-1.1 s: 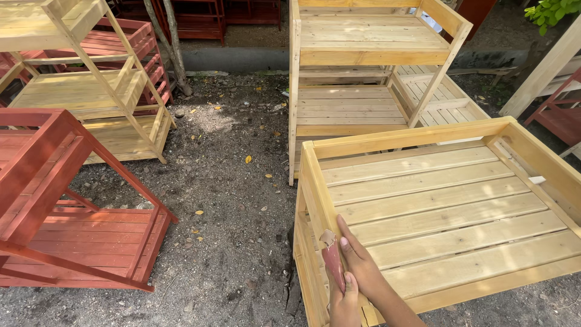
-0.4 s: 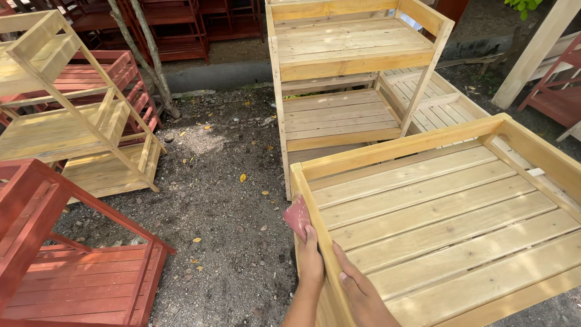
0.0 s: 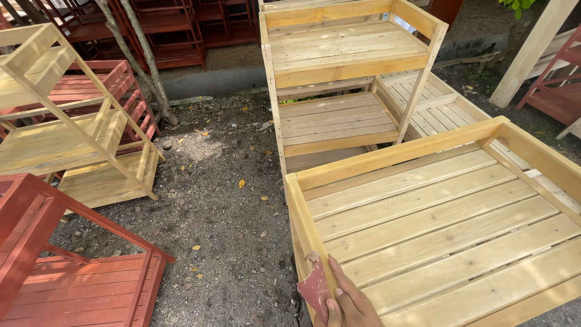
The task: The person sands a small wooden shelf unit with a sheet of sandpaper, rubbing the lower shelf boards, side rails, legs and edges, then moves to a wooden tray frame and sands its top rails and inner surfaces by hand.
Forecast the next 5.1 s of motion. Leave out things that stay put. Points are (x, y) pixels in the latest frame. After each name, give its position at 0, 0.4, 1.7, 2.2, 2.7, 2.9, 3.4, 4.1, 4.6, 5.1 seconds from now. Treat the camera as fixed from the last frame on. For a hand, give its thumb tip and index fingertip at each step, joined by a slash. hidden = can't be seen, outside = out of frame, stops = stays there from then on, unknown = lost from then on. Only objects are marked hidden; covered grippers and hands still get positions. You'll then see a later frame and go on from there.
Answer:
red sandpaper sheet with printed back: (314, 288) (289, 199) (257, 192) (309, 181) (430, 144) (444, 139) (424, 143) (453, 132) (449, 134) (425, 146)
left hand: (326, 283)/(328, 265) (302, 213)/(302, 201) (288, 184)/(278, 175) (323, 189)/(316, 178) (443, 151)/(428, 149) (457, 146)/(441, 146) (439, 144)/(425, 142) (472, 135)/(455, 149) (465, 137)/(453, 145) (449, 156)/(442, 144)
right hand: (343, 285)/(332, 261) (337, 291)/(330, 264) (396, 167)/(400, 149) (398, 174)/(404, 156) (473, 172)/(482, 159) (470, 172)/(474, 161) (466, 170)/(468, 158) (471, 170)/(470, 160) (472, 169)/(467, 160) (474, 168)/(475, 156)

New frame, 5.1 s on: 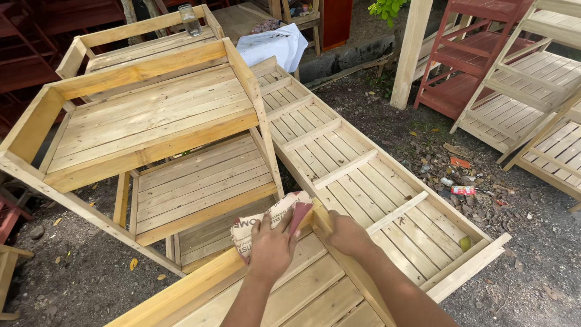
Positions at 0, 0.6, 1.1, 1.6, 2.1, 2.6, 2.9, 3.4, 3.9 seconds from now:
red sandpaper sheet with printed back: (271, 223) (273, 231) (239, 247) (248, 238) outside (193, 269) outside outside (138, 280)
left hand: (298, 232)/(292, 215) (283, 246)/(297, 220) (261, 261)/(269, 238) (275, 253)/(278, 229) outside/(88, 319) (219, 255)/(210, 250) outside/(59, 322) (63, 326)/(63, 320) (159, 271)/(158, 294)
right hand: (329, 238)/(332, 218) (330, 235)/(331, 216) (320, 237)/(324, 213) (319, 234)/(320, 218) (334, 239)/(334, 209) (303, 244)/(288, 206) (300, 248)/(284, 205) (288, 255)/(273, 219) (290, 251)/(272, 220)

